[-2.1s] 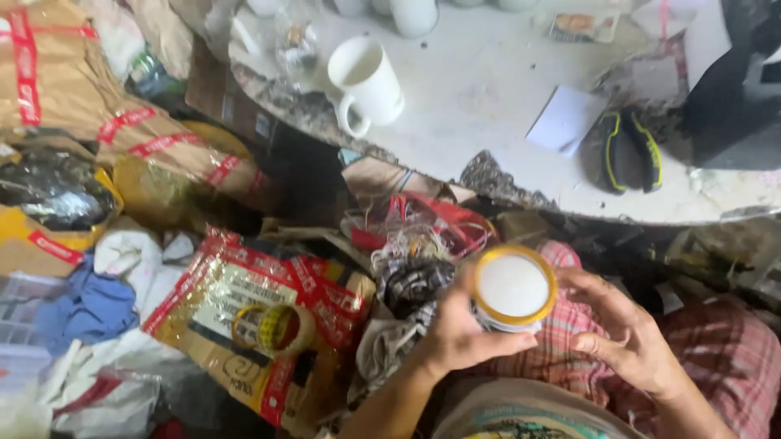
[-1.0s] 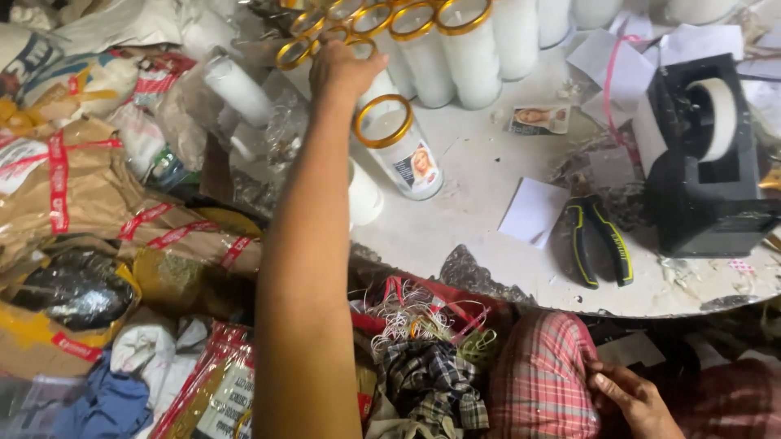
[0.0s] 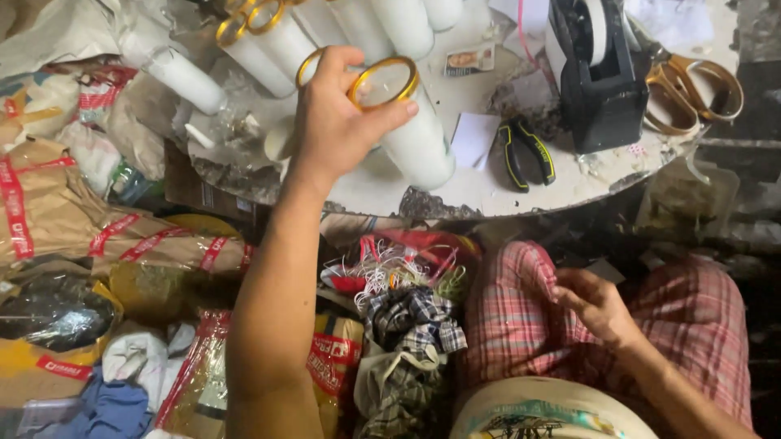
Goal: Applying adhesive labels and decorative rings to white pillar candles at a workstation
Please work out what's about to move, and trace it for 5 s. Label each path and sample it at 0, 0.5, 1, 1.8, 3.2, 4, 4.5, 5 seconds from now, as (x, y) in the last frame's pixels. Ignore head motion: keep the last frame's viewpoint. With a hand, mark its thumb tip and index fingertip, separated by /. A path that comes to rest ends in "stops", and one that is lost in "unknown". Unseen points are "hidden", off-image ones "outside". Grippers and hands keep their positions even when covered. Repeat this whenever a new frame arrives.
white glass candle with gold rim: (405, 124) (386, 180) (381, 201) (385, 210) (388, 217) (409, 222) (426, 228) (434, 234)
gold-handled scissors: (681, 83) (681, 83) hidden hidden (475, 251) (455, 294) (502, 245) (486, 276)
left hand: (410, 107)/(366, 67) (376, 192)/(324, 173) (363, 232)/(322, 208) (386, 249)/(344, 232) (380, 258)/(346, 238) (413, 266)/(357, 246) (425, 274)/(383, 256) (419, 283)/(402, 272)
right hand: (554, 291)/(553, 279) (549, 136)/(545, 125) (681, 45)/(670, 48) (670, 157)/(668, 132) (474, 256)/(466, 218) (479, 285)/(462, 249) (500, 250)/(490, 222) (499, 283)/(491, 236)

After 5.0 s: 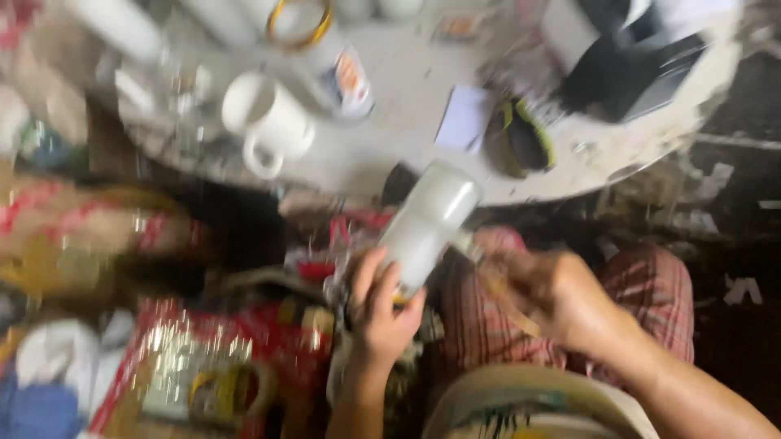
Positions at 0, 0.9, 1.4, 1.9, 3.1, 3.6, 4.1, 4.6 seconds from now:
white glass candle with gold rim: (427, 226) (418, 133) (408, 124) (403, 122) (401, 127) stops
gold-handled scissors: (494, 278) (706, 37) (696, 53) stops
religious portrait label: (458, 27) (458, 27) (458, 27) (458, 27) (468, 27) (481, 41) (461, 25) (564, 146)
left hand: (410, 280)/(393, 269) (437, 154)/(360, 74) (420, 166)/(374, 89) (425, 171)/(391, 108) (422, 176)/(397, 119) (421, 175)/(392, 115) (419, 175)/(394, 117) (442, 184)/(400, 138)
right hand: (499, 282)/(492, 231) (694, 63)/(702, 46) (690, 72)/(702, 39) (455, 30)/(464, 10) (486, 29)/(457, 8) (473, 36)/(465, 7) (468, 17)/(478, 19) (598, 131)/(603, 141)

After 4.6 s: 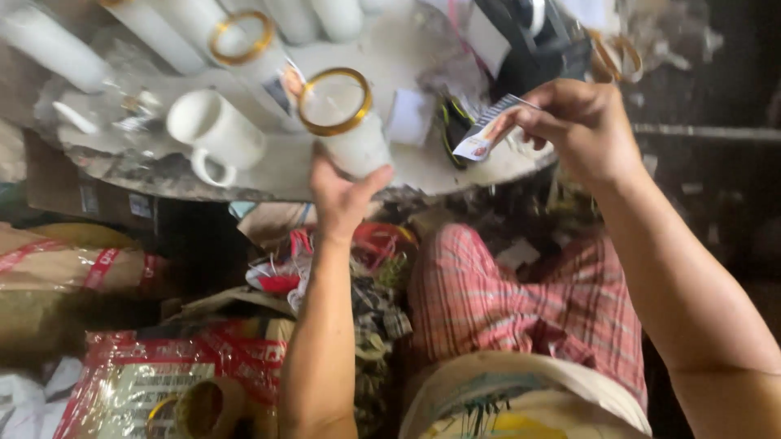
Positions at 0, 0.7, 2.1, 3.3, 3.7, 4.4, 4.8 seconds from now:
white glass candle with gold rim: (345, 124) (450, 262) (450, 262) (449, 258) (452, 260) (454, 259) (447, 260)
religious portrait label: (491, 128) (466, 268) (447, 267) (445, 266) (452, 267) (455, 268) (444, 264)
left hand: (389, 173)/(345, 134) (455, 295)/(427, 257) (445, 283)/(440, 269) (450, 288)/(435, 263) (458, 292)/(447, 269) (460, 289)/(451, 267) (449, 287)/(435, 261)
right hand: (518, 114)/(523, 123) (489, 264)/(496, 256) (587, 19)/(589, 45) unknown

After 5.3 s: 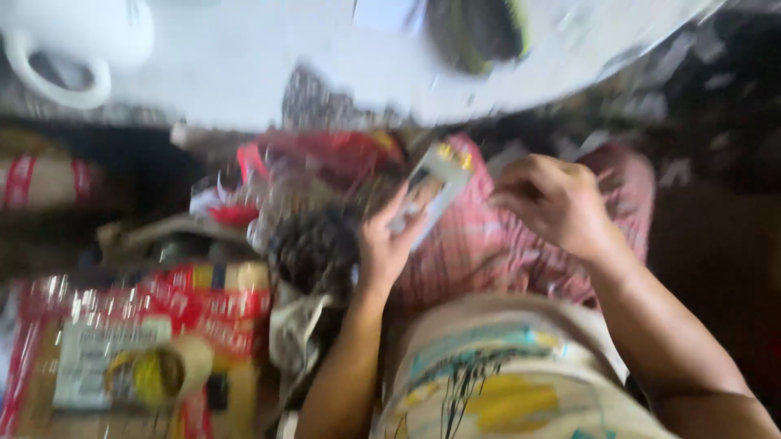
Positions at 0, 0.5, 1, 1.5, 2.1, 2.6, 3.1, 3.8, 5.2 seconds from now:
white glass candle with gold rim: (431, 189) (422, 200) (428, 200) (433, 195) (427, 195) (428, 195) (421, 191) (456, 224) outside
religious portrait label: (422, 193) (413, 199) (422, 200) (428, 195) (425, 194) (425, 197) (414, 193) (459, 244) outside
left hand: (427, 212)/(408, 183) (421, 224)/(393, 198) (428, 223)/(404, 196) (445, 214)/(428, 186) (397, 198)/(396, 186) (392, 203)/(393, 196) (386, 201)/(390, 200) (416, 252)/(402, 217) outside
right hand: (508, 180)/(509, 175) outside outside (487, 183)/(482, 155) (429, 224)/(434, 213) (434, 228)/(448, 218) (430, 225)/(453, 182) (465, 217)/(477, 155) outside

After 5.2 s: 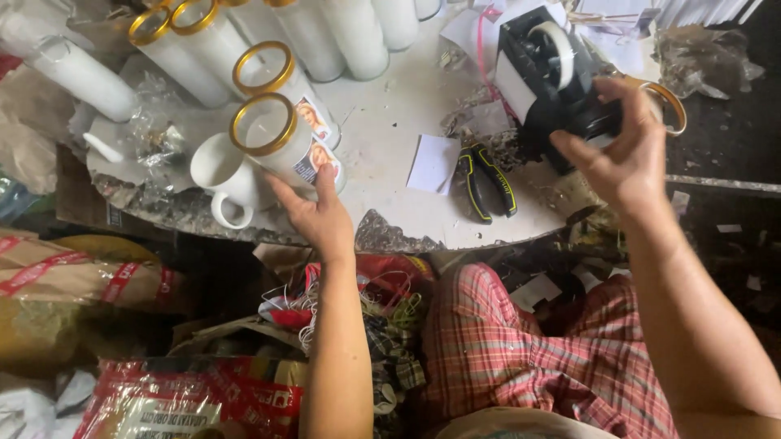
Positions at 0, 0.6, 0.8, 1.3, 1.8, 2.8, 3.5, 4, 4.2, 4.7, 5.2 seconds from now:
white glass candle with gold rim: (356, 34) (356, 34) (356, 34) (356, 34) (354, 3) (362, 170) (368, 173) (371, 170) (362, 168) (361, 160) (367, 164)
black tape dispenser: (555, 83) (538, 85) (535, 82) (536, 82) (520, 86) (520, 100) stops
small white paper scrap: (488, 118) (488, 118) (482, 113) (422, 141) hidden hidden hidden hidden hidden hidden hidden
left hand: (321, 166)/(259, 164) (478, 110)/(472, 69) (464, 108)/(474, 83) (400, 131)/(412, 135) (373, 35)/outside (352, 192)/(301, 111) (394, 191)/(342, 125) (403, 196)/(365, 149) (387, 200)/(366, 185) (378, 193)/(351, 150) (378, 200)/(372, 168)
right hand: (560, 137)/(598, 84) (529, 138)/(584, 88) (528, 137)/(582, 86) (525, 143)/(576, 98) (503, 151)/(551, 105) (478, 186)/(502, 145) (387, 121)/(377, 108) (386, 125)/(380, 110) (392, 141)/(385, 119) (579, 124)/(583, 106) (585, 87)/(579, 77)

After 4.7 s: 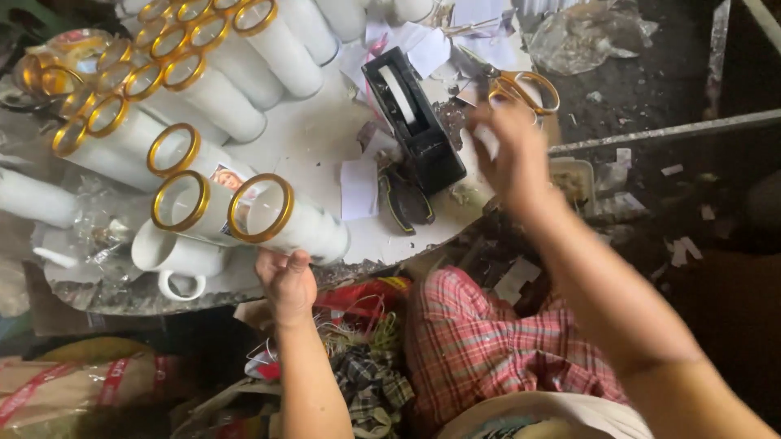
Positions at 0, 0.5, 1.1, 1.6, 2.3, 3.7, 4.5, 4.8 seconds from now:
religious portrait label: (466, 99) (459, 108) (468, 214) (411, 285) (424, 277) (368, 281) (393, 285) (403, 287)
left hand: (309, 246)/(278, 213) (305, 256)/(297, 227) (371, 292)/(383, 283) (402, 291)/(413, 300) (407, 290)/(410, 280) (358, 290)/(362, 286) (396, 288)/(402, 302) (404, 294)/(398, 311)
right hand: (471, 140)/(468, 125) (479, 102)/(472, 94) (496, 201)/(507, 188) (428, 274)/(425, 246) (429, 264)/(428, 232) (375, 275)/(372, 238) (410, 273)/(404, 246) (405, 280)/(399, 249)

